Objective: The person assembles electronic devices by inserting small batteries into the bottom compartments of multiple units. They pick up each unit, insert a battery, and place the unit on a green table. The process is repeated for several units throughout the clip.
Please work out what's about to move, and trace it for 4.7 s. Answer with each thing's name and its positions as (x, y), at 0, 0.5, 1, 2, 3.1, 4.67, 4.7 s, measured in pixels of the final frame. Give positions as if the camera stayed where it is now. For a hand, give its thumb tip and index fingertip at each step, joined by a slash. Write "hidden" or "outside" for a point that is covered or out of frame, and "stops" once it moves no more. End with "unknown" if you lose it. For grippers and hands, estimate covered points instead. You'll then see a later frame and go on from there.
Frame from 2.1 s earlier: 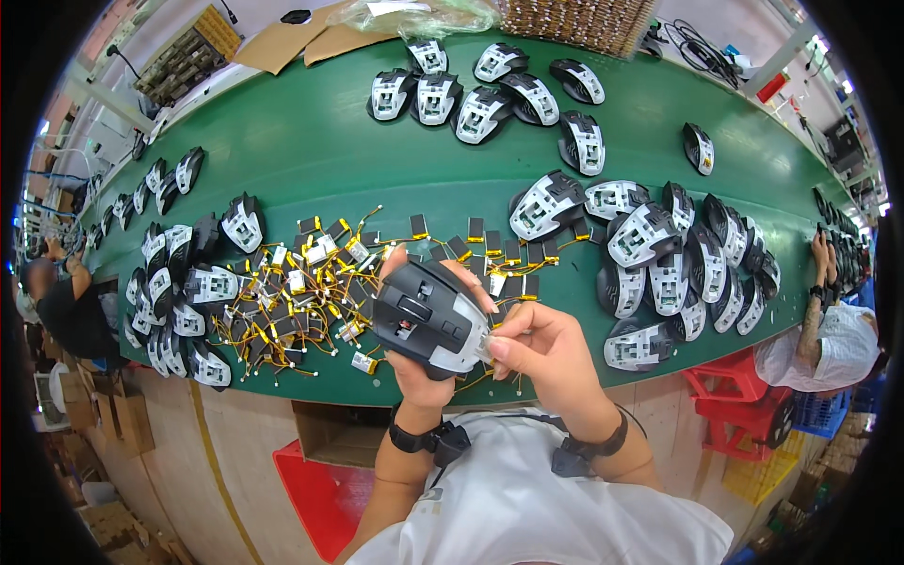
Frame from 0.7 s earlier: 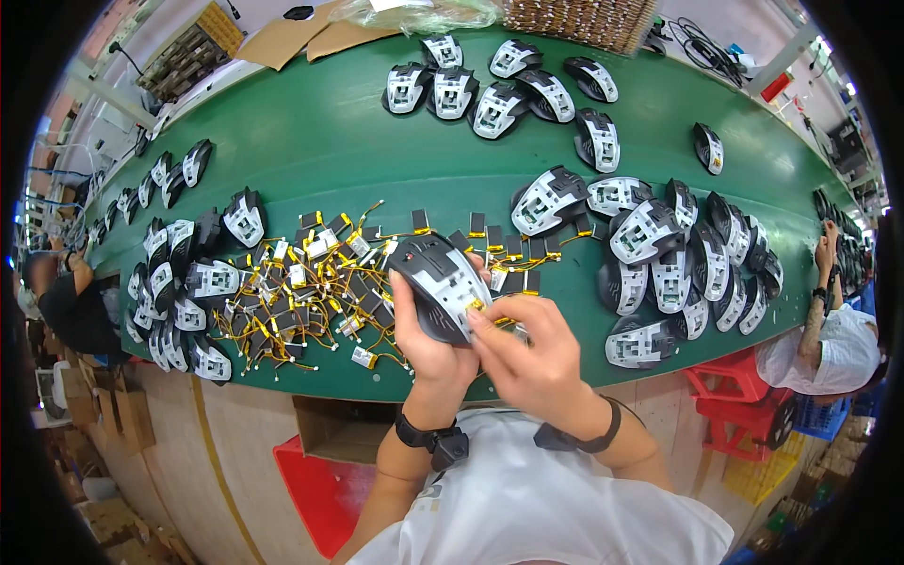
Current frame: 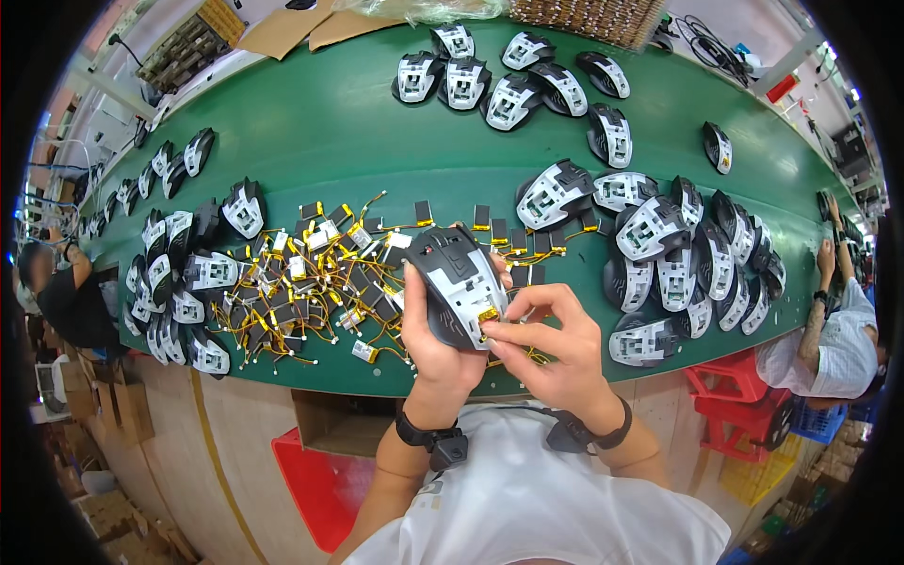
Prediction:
black and silver computer mouse: (456, 285) (459, 291) (461, 293) (470, 301) (465, 298) (463, 291) (467, 283)
small battery with yellow tape: (484, 314) (493, 323) (495, 323) (500, 334) (488, 329) (520, 317) (532, 306)
left hand: (403, 267)/(462, 230) (402, 278)/(464, 233) (407, 280)/(465, 229) (414, 288)/(467, 252) (407, 280)/(469, 247) (431, 273)/(484, 231) (432, 276)/(482, 224)
right hand: (498, 347)/(492, 324) (499, 337)/(523, 279) (500, 336)/(521, 273) (502, 360)/(501, 291) (495, 354)/(500, 346) (538, 350)/(554, 260) (547, 345)/(566, 233)

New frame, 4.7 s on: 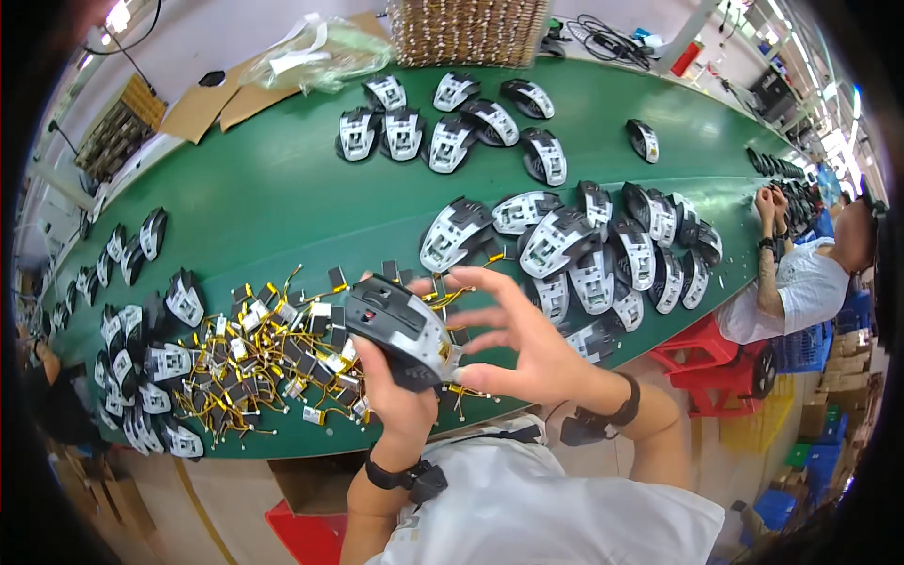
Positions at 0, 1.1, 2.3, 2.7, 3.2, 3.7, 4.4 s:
black and silver computer mouse: (401, 332) (622, 156) stops
black and silver computer mouse: (527, 99) (527, 90) (339, 368) (343, 371) (375, 363) (366, 386) (367, 395)
left hand: (346, 339)/(384, 282) (364, 343)/(366, 310) (267, 369)/(337, 307) (274, 371)/(344, 312) (313, 355)/(378, 303) (334, 445)/(335, 318) (379, 460)/(322, 331)
right hand: (461, 380)/(462, 272) (517, 101)/(529, 74) (486, 326)/(496, 319) (484, 348)/(483, 334) (481, 353)/(477, 353) (439, 389)/(441, 386) (428, 388)/(436, 387)

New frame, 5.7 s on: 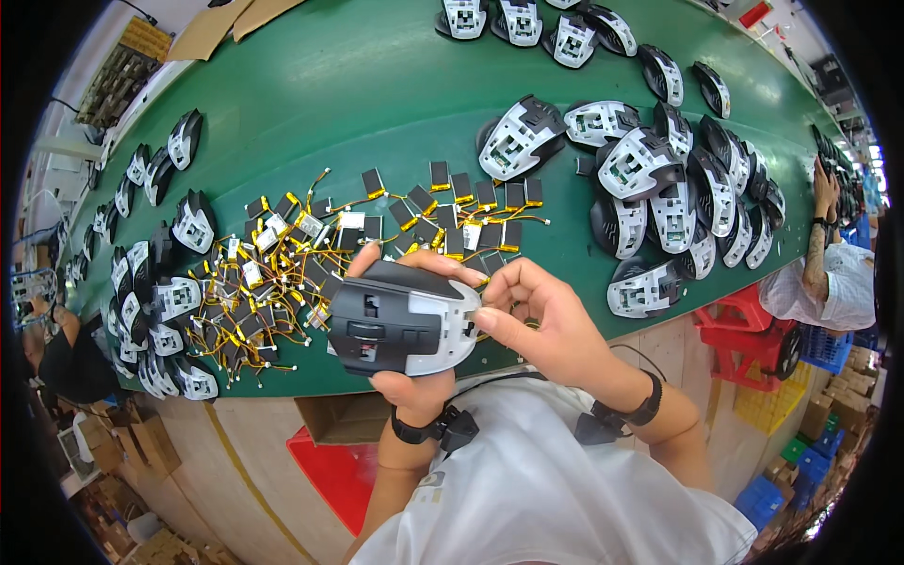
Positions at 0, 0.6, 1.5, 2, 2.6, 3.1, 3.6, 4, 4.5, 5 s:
black and silver computer mouse: (404, 321) (425, 336) (413, 290) (403, 290) (399, 295) (397, 296) (407, 295) (429, 273) (442, 274) (423, 275)
small battery with yellow tape: hidden hidden (516, 266) (473, 318) (468, 322) (461, 329) (468, 313) (466, 312) (481, 307) (464, 300)
left hand: (370, 395)/(367, 240) (435, 421)/(392, 248) (331, 302)/(406, 219) (320, 309)/(393, 218) (323, 334)/(381, 217) (325, 334)/(385, 218) (341, 334)/(394, 218) (350, 267)/(446, 212) (377, 264)/(458, 214) (346, 270)/(428, 214)
right hand: (480, 313)/(485, 308) (478, 327)/(471, 337) (516, 278)/(491, 216) (476, 323)/(470, 297) (475, 329)/(474, 310) (483, 331)/(469, 317) (486, 313)/(489, 302) (480, 330)/(485, 303) (490, 317)/(504, 301) (486, 324)/(477, 308)

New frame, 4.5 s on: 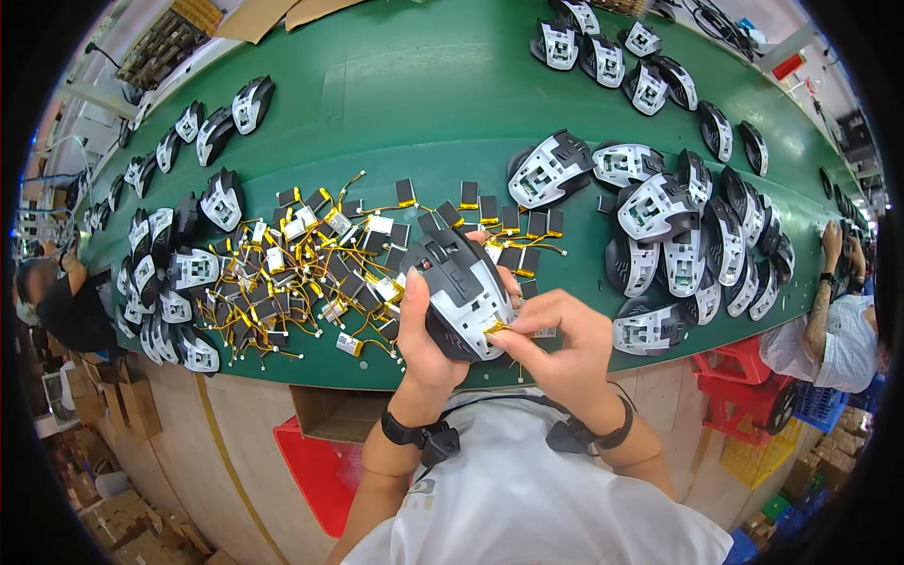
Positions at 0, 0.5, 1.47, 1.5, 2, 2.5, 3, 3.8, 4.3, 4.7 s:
black and silver computer mouse: (458, 290) (439, 289) (472, 285) (477, 286) (564, 86) stops
black and silver computer mouse: (715, 131) (715, 131) (715, 131) (715, 131) (715, 131) (724, 133) (394, 272) (437, 293) (437, 307) (434, 306)
small battery with yellow tape: (490, 325) (475, 317) (515, 323) (521, 309) (588, 96) stops
small battery with yellow tape: hidden hidden hidden hidden (551, 328) (551, 328) (551, 328) (550, 375) (537, 365) (527, 357)
left hand: (400, 271)/(481, 235) (370, 272)/(453, 231) (398, 264)/(477, 216) (409, 264)/(483, 215) outside/(628, 559) (546, 375)/(600, 343) (337, 285)/(407, 202) (399, 303)/(470, 230) (402, 354)/(460, 228) (385, 356)/(452, 228)
right hand: (498, 336)/(513, 322) (493, 342)/(487, 325) (503, 334)/(492, 262) (499, 331)/(484, 258) (550, 73)/(572, 71) (713, 140)/(726, 111) (508, 315)/(511, 265) (534, 346)/(527, 335) (510, 353)/(504, 350) (509, 324)/(501, 328)

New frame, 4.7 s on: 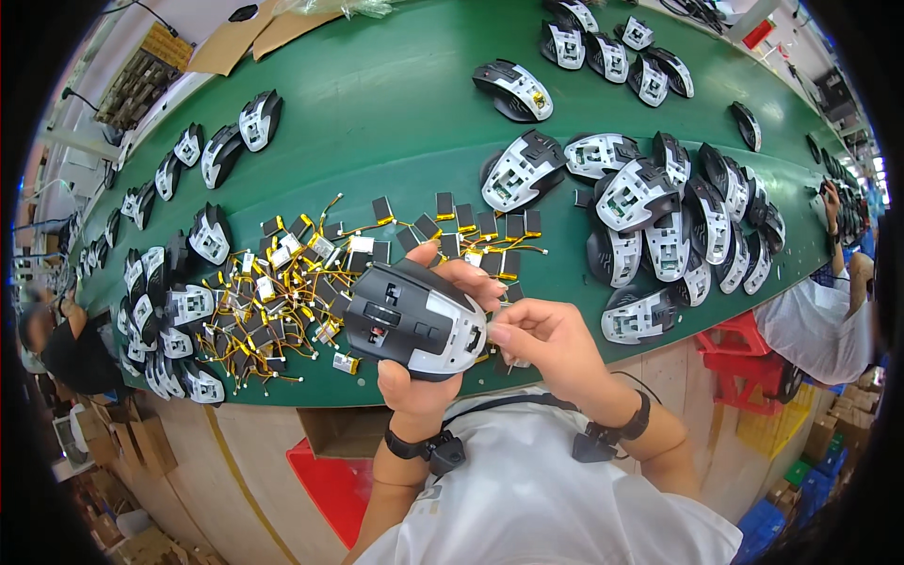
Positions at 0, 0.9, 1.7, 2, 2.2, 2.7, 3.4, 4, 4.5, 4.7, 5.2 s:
black and silver computer mouse: (415, 319) (425, 333) (417, 346) (426, 355) (415, 313) (418, 301) (410, 304) (402, 298) (439, 295) (440, 298) (431, 303)
small battery with yellow tape: (517, 359) (531, 350) (527, 352) (525, 353) (520, 341) (507, 308) (477, 302) (459, 325) (474, 337) (478, 342) (475, 330)
left hand: (370, 373)/(427, 241) (404, 393)/(447, 249) (384, 424)/(430, 262) (420, 442)/(442, 270) (349, 359)/(427, 245) (351, 322)/(435, 238) (367, 346)/(424, 242) (334, 304)/(430, 244) (372, 262)/(480, 257) (374, 269)/(485, 264) (363, 288)/(467, 257)
right hand: (495, 329)/(488, 333) (487, 354)/(501, 355) (485, 350)/(478, 335) (483, 353)/(484, 343) (475, 345)/(473, 323) (527, 303)/(496, 274) (481, 312)/(490, 310) (475, 343)/(470, 315) (492, 354)/(484, 340) (494, 354)/(488, 338) (488, 348)/(498, 319)

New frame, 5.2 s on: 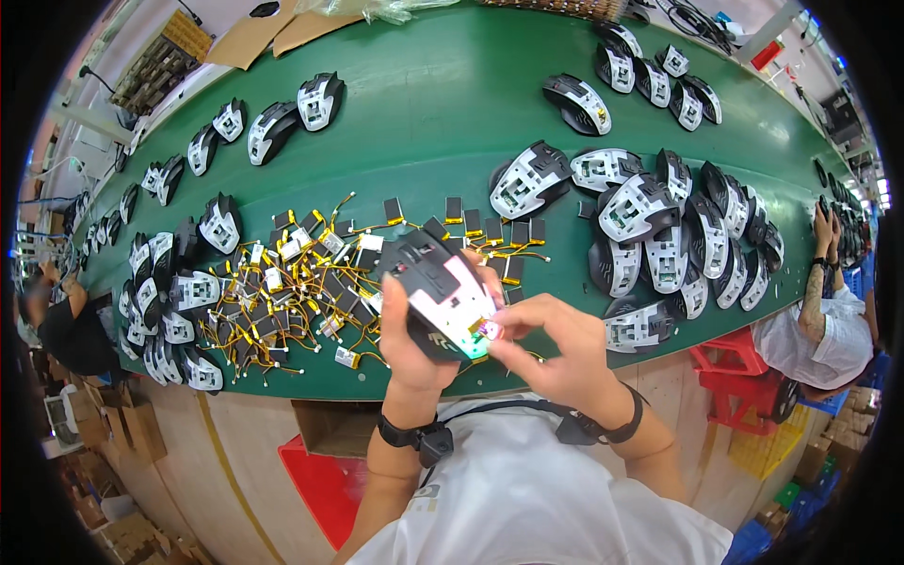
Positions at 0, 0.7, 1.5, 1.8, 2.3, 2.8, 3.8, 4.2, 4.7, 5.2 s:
black and silver computer mouse: (439, 295) (424, 290) (431, 290) (434, 290) (439, 277) (434, 250) (761, 153) hidden hidden hidden
small battery with yellow tape: (479, 326) (465, 301) (472, 315) (472, 315) (473, 302) (468, 268) hidden hidden hidden hidden
left hand: (374, 278)/(475, 256) (355, 281)/(449, 246) (355, 280)/(463, 242) (358, 279)/(463, 242) (366, 262)/(466, 237) (367, 223)/(452, 208) (311, 271)/(315, 255) (235, 325)/(238, 317) (288, 388)/(302, 389) (396, 371)/(395, 370)
right hand: (490, 345)/(501, 316) (500, 348)/(482, 317) (513, 342)/(488, 326) (519, 328)/(496, 317) (512, 346)/(493, 310) (482, 322)/(480, 288) (750, 172)/(751, 171) (737, 137)/(738, 136) (671, 97)/(670, 97) (744, 168)/(740, 170)

